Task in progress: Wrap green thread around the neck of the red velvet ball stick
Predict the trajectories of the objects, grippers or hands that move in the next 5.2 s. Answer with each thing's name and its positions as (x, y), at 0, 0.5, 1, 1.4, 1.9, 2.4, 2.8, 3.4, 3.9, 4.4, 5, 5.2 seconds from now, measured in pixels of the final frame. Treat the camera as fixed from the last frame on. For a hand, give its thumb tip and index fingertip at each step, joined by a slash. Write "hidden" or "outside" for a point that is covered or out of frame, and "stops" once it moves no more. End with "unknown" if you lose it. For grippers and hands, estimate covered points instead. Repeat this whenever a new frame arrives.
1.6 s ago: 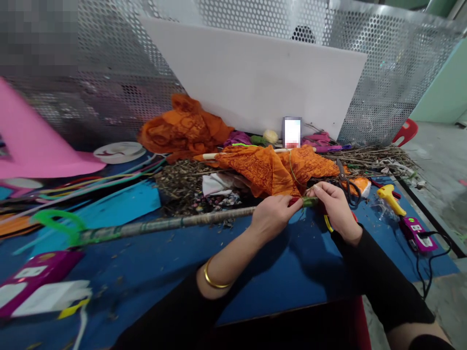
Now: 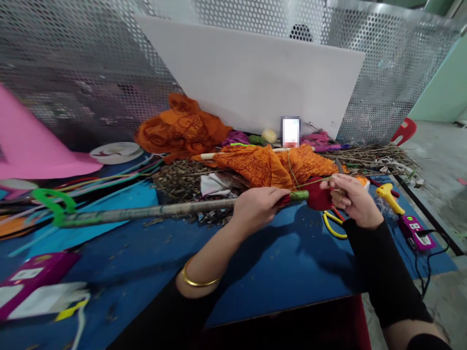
stick with red velvet ball: (223, 204) (197, 211) (238, 211) (240, 212) (249, 221) (244, 217) (247, 224) (258, 219) (246, 226) stops
green thread: (328, 182) (340, 176) (305, 204) (303, 210) (309, 208) (305, 202) (309, 209) (308, 216) (305, 221) stops
left hand: (284, 201)/(288, 194) (272, 207)/(277, 197) (294, 202)/(296, 190) (295, 199)/(295, 189) (301, 202)/(304, 193) (296, 195)/(298, 183) (297, 196)/(301, 192) (299, 204)/(302, 182) (287, 210)/(291, 210) (296, 208)/(293, 210) (294, 212)/(291, 210) (297, 208)/(294, 209)
right hand: (334, 178)/(335, 187) (341, 168)/(340, 177) (294, 206)/(292, 201) (305, 208)/(297, 215) (311, 192)/(312, 206) (311, 188)/(309, 196) (307, 185)/(311, 201) (305, 189)/(307, 201) (300, 192)/(297, 200) (300, 193)/(300, 205) stops

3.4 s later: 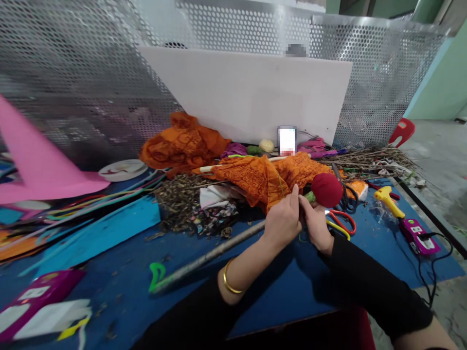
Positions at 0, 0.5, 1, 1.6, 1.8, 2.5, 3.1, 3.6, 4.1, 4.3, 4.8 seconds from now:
stick with red velvet ball: (254, 229) (243, 237) (241, 242) (241, 240) (241, 240) (230, 243) (232, 240) (238, 244) (239, 244) (240, 242) (197, 231)
green thread: (304, 224) (301, 229) (301, 231) (301, 229) (300, 229) (296, 213) (298, 208) (296, 203) (297, 203) (298, 202) (318, 184)
left hand: (296, 212)/(298, 189) (284, 219)/(289, 218) (293, 216)/(291, 219) (291, 221)/(289, 219) (294, 216)/(291, 218) (285, 208)/(283, 203) (291, 221)/(287, 219) (292, 223)/(296, 216) (295, 226)/(298, 220) (292, 225)/(294, 222) (263, 210)/(267, 204)
right hand: (300, 196)/(303, 208) (295, 200)/(293, 208) (295, 201)/(296, 213) (295, 201)/(299, 214) (295, 200)/(297, 214) (295, 207)/(294, 222) (298, 198)/(292, 209) (298, 199)/(293, 203) (300, 198)/(294, 202) (300, 198)/(295, 204) (325, 181)/(325, 188)

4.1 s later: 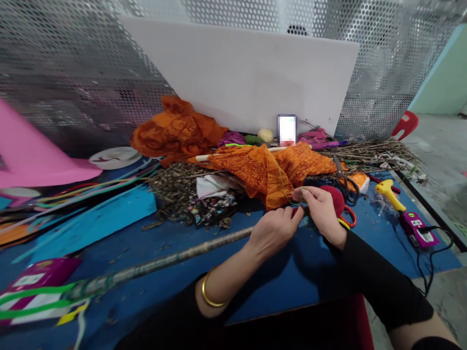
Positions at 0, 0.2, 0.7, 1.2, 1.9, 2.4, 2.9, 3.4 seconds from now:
stick with red velvet ball: (238, 234) (239, 232) (195, 220) (196, 235) (221, 233) (230, 230) stops
green thread: (298, 194) (299, 194) (320, 175) (302, 196) (289, 212) (289, 222) (287, 207) (292, 200)
left hand: (295, 217)/(298, 211) (292, 216)/(294, 214) (263, 201)/(266, 195) (272, 217)/(278, 207) (283, 209)/(287, 199) (284, 203)/(283, 199) (286, 208)/(284, 206) (290, 213)/(287, 213)
right hand: (301, 190)/(294, 193) (301, 189)/(296, 195) (327, 172)/(327, 180) (296, 197)/(294, 185) (296, 210)/(294, 227) (293, 218)/(294, 236) (291, 209)/(289, 224) (296, 201)/(296, 215)

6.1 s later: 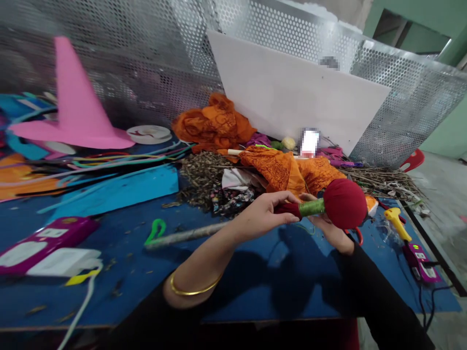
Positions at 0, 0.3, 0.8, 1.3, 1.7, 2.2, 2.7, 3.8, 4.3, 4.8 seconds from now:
stick with red velvet ball: (228, 226) (229, 227) (242, 229) (248, 229) (242, 235) (242, 239) (242, 234) (240, 238) stops
green thread: (325, 209) (307, 224) (309, 227) (307, 231) (318, 213) (319, 216) (319, 217) (314, 231) (321, 213) (321, 217)
left hand: (300, 220)/(300, 212) (297, 214)/(298, 207) (300, 218)/(305, 208) (300, 216)/(303, 213) (303, 222)/(305, 222) (303, 221)/(303, 218) (305, 226)/(299, 226) (306, 228)/(305, 224) (306, 229)/(304, 228) (305, 229)/(303, 229)

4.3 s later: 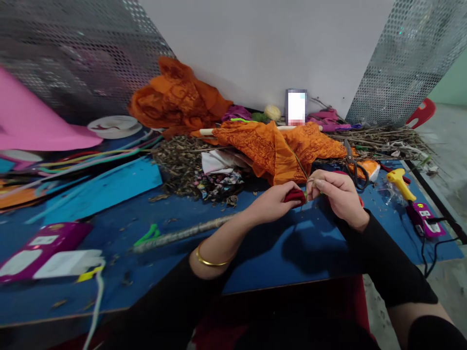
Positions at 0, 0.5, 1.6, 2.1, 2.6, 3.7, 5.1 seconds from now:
stick with red velvet ball: (232, 219) (229, 220) (243, 213) (246, 211) (246, 211) (208, 199) (170, 192)
green thread: (310, 185) (309, 189) (306, 178) (307, 178) (307, 179) (350, 171) (270, 166)
left hand: (301, 202)/(299, 201) (300, 202)/(298, 203) (297, 210)/(301, 204) (303, 206)/(307, 203) (305, 206)/(306, 204) (278, 187)/(283, 179) (248, 179)/(254, 167)
right hand: (315, 181)/(315, 199) (311, 189)/(311, 208) (313, 172)/(310, 182) (313, 173)/(310, 181) (313, 172)/(309, 179) (359, 168)/(358, 172) (464, 171)/(459, 171)

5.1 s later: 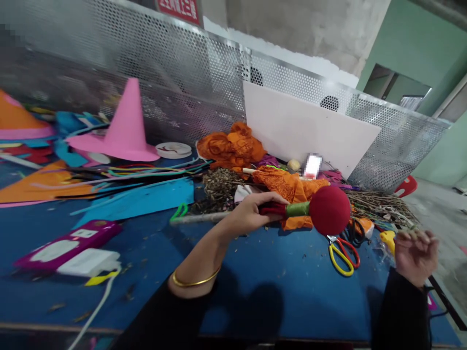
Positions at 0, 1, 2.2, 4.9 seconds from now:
stick with red velvet ball: (232, 215) (237, 224) (255, 226) (283, 193)
green thread: (298, 209) (308, 231) (319, 213) (328, 197)
left hand: (282, 216)/(286, 207) (286, 216)/(296, 207) (299, 220)/(306, 215) outside
right hand: (433, 238)/(431, 237) (308, 235)/(302, 240) (312, 209)/(310, 212) (322, 190)/(319, 192)

